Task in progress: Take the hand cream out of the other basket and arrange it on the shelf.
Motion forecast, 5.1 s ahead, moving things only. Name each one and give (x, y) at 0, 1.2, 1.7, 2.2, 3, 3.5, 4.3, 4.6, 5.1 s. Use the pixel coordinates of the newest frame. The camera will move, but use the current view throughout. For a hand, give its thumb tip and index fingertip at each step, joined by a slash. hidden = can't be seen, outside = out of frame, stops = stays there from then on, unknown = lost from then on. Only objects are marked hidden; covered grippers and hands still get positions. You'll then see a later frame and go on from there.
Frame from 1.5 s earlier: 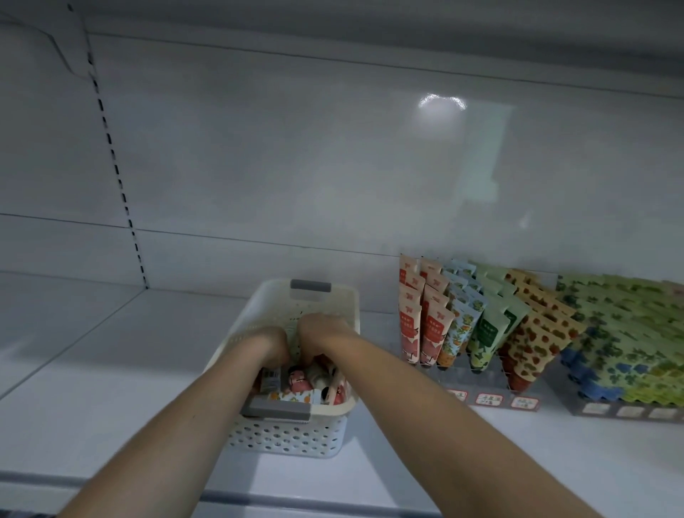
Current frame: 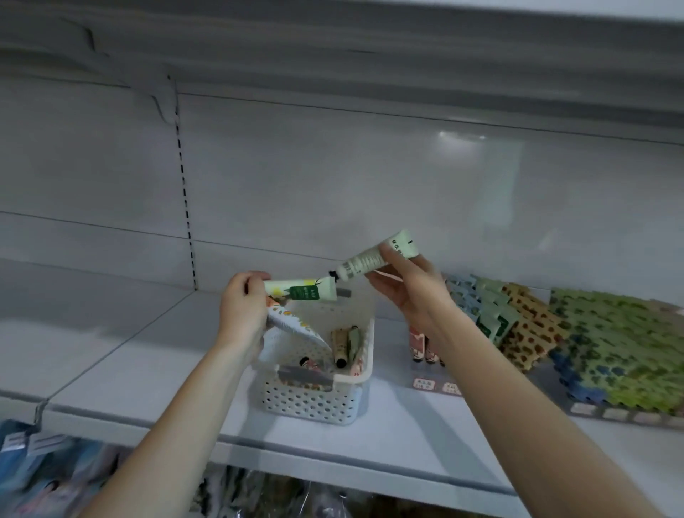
green floral hand cream tube: (376, 256) (464, 321) (542, 339) (528, 349) (505, 343) (505, 344) (540, 348) stops
green floral hand cream tube: (299, 288) (477, 438) (449, 423) (464, 441) (450, 433) (459, 432) (476, 392) (497, 390) (556, 366)
blue and orange hand cream tube: (297, 326) (411, 450) (423, 445) (429, 461) (419, 458) (426, 453) (418, 435) (423, 473) (420, 452)
left hand: (254, 281)/(271, 276) (430, 347)/(436, 357) (422, 363)/(402, 353) (429, 386)/(423, 380) (420, 385)/(414, 377) (428, 384)/(423, 373) (411, 356)/(404, 359) (421, 364)/(425, 383) (398, 402)/(405, 385)
right hand: (378, 249)/(378, 252) (477, 307)/(465, 310) (567, 318)/(567, 345) (546, 328)/(550, 324) (527, 323)/(531, 344) (523, 322)/(527, 339) (495, 389)/(473, 366) (494, 364)/(491, 366) (558, 324)/(558, 349)

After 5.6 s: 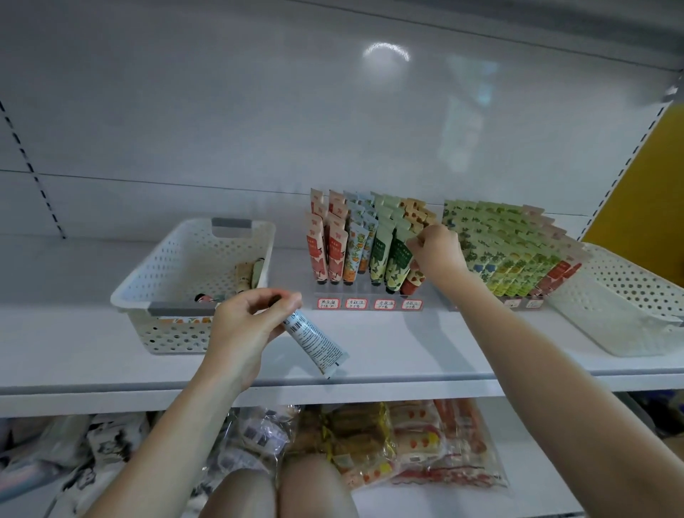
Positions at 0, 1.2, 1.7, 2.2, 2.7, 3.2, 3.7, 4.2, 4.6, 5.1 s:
blue and orange hand cream tube: (313, 342) (319, 342) (321, 339) (327, 320) (333, 296) (358, 302) (376, 253) (368, 254) stops
left hand: (295, 295)/(297, 295) (301, 300)/(303, 299) (302, 296)/(303, 295) (300, 280)/(299, 281) (311, 297)/(312, 280) (334, 329)/(328, 305) (320, 341)/(310, 347) (317, 348)/(310, 353) (320, 351)/(309, 356) (320, 339)/(314, 344)
right hand: (415, 240)/(419, 256) (407, 245)/(412, 257) (413, 231)/(421, 243) (428, 221)/(426, 240) (370, 288)/(367, 291) (385, 279)/(385, 288) (394, 224)/(392, 240) (388, 227)/(380, 234) (391, 230)/(384, 242) (389, 236)/(381, 239)

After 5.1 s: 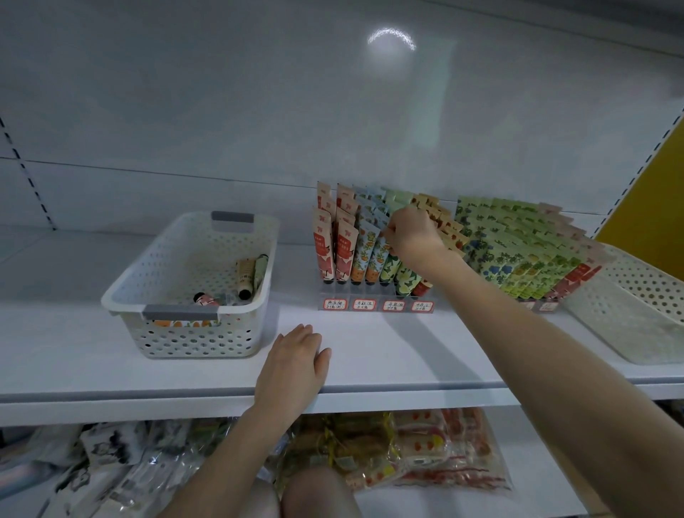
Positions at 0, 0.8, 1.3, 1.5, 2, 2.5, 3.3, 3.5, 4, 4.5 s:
tan and red patterned hand cream tube: (246, 279) (246, 279) (246, 279) (246, 279) (234, 277) (229, 279) (210, 155) (218, 186) (373, 400) (511, 289)
pink hand cream tube: (206, 300) (206, 300) (206, 300) (209, 301) (214, 305) (219, 307) (146, 213) (172, 248) (298, 356) (356, 359)
blue and orange hand cream tube: hidden hidden hidden hidden hidden hidden (141, 257) (152, 288) (250, 398) (325, 394)
left hand: (328, 343)/(320, 347) (327, 339)/(320, 348) (308, 283)/(308, 279) (232, 254)/(222, 271) (236, 303)/(209, 306) (237, 306)/(228, 303) (147, 154)/(128, 157) (201, 168)/(191, 153) (350, 288)/(345, 278) (350, 284)/(350, 311)
right hand: (400, 234)/(392, 237) (392, 222)/(396, 238) (343, 185)/(339, 193) (272, 201)/(276, 213) (234, 248)/(234, 256) (227, 277)/(229, 270) (239, 199)/(243, 182) (271, 218)/(248, 210) (324, 329)/(320, 321) (475, 285)/(482, 297)

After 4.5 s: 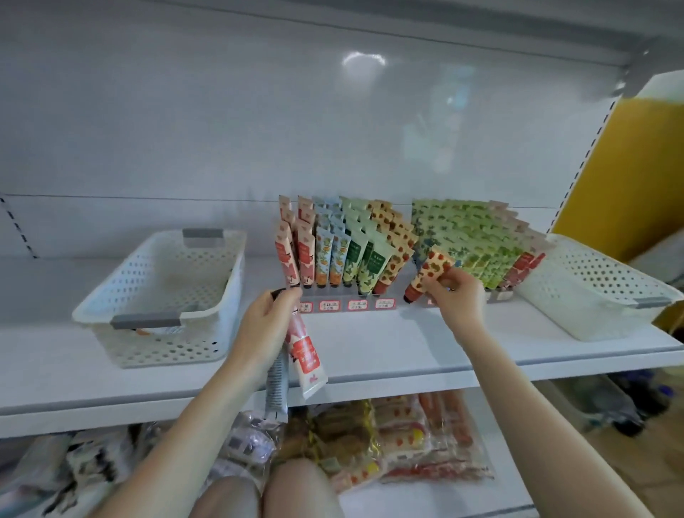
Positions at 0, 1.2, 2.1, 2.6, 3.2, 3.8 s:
tan and red patterned hand cream tube: (427, 274) (399, 270) (403, 261) stops
pink hand cream tube: (302, 348) (313, 330) (311, 325) (314, 288) (322, 281) (318, 286)
blue and orange hand cream tube: (278, 382) (286, 375) (282, 372) (287, 350) (252, 382) (248, 387)
left hand: (298, 283)/(299, 307) (307, 294)/(304, 310) (304, 287)/(304, 297) (293, 261)/(293, 256) (285, 284)/(291, 281) (280, 292)/(290, 285)
right hand: (424, 278)/(433, 290) (402, 269)/(408, 272) (406, 281)/(414, 285) (345, 280)/(341, 296) (355, 268)/(348, 271) (356, 273)/(349, 276)

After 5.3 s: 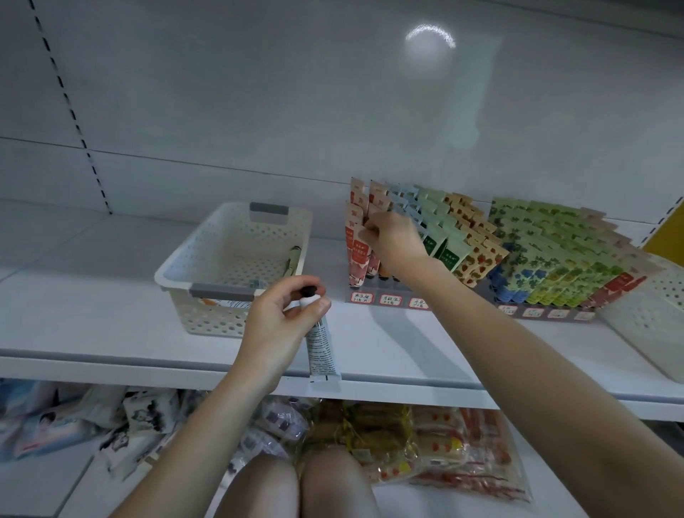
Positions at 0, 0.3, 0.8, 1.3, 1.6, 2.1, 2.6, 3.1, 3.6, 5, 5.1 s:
blue and orange hand cream tube: (318, 340) (317, 340) (321, 341) (317, 342) (321, 342) (315, 342) (315, 342) (315, 342) (336, 295) (406, 258) (404, 258)
left hand: (327, 300)/(326, 280) (326, 302)/(327, 284) (329, 302)/(328, 282) (326, 301)/(324, 280) (328, 302)/(328, 282) (324, 303)/(323, 283) (324, 303)/(323, 282) (324, 302)/(321, 282) (308, 263)/(306, 252) (353, 337)/(343, 334) (352, 337)/(342, 331)
right hand: (367, 229)/(367, 237) (363, 229)/(365, 235) (365, 231)/(377, 242) (381, 233)/(382, 246) (373, 230)/(376, 241) (368, 230)/(373, 240) (365, 228)/(366, 237) (363, 230)/(366, 238) (372, 257)/(365, 282) (416, 236)/(418, 248) (414, 237)/(419, 249)

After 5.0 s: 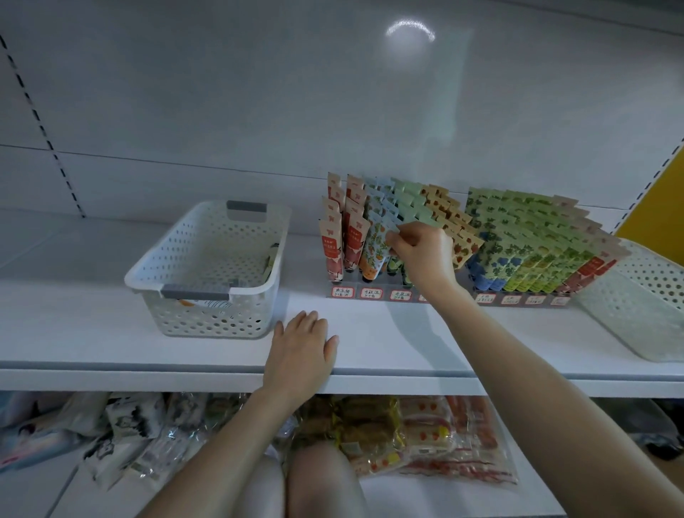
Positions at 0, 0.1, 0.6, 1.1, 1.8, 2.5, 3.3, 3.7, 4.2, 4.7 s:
blue and orange hand cream tube: (377, 250) (376, 250) (369, 254) stops
pink hand cream tube: (355, 242) (355, 242) (355, 242) (355, 242) (347, 310) (346, 296) (373, 212) (354, 220) (351, 233) (351, 235)
left hand: (333, 331)/(324, 329) (333, 331)/(323, 326) (333, 332)/(324, 322) (334, 333)/(325, 321) (334, 332)/(330, 323) (333, 283)/(335, 295) (334, 323)/(324, 320) (328, 333)/(318, 336) (331, 323)/(323, 319) (329, 322)/(322, 318)
right hand: (391, 228)/(395, 241) (389, 229)/(395, 241) (383, 235)/(390, 248) (382, 237)/(389, 247) (387, 253)/(390, 257) (350, 300)/(350, 280) (396, 175)/(392, 203) (367, 188)/(377, 210) (360, 206)/(364, 202) (358, 204)/(363, 211)

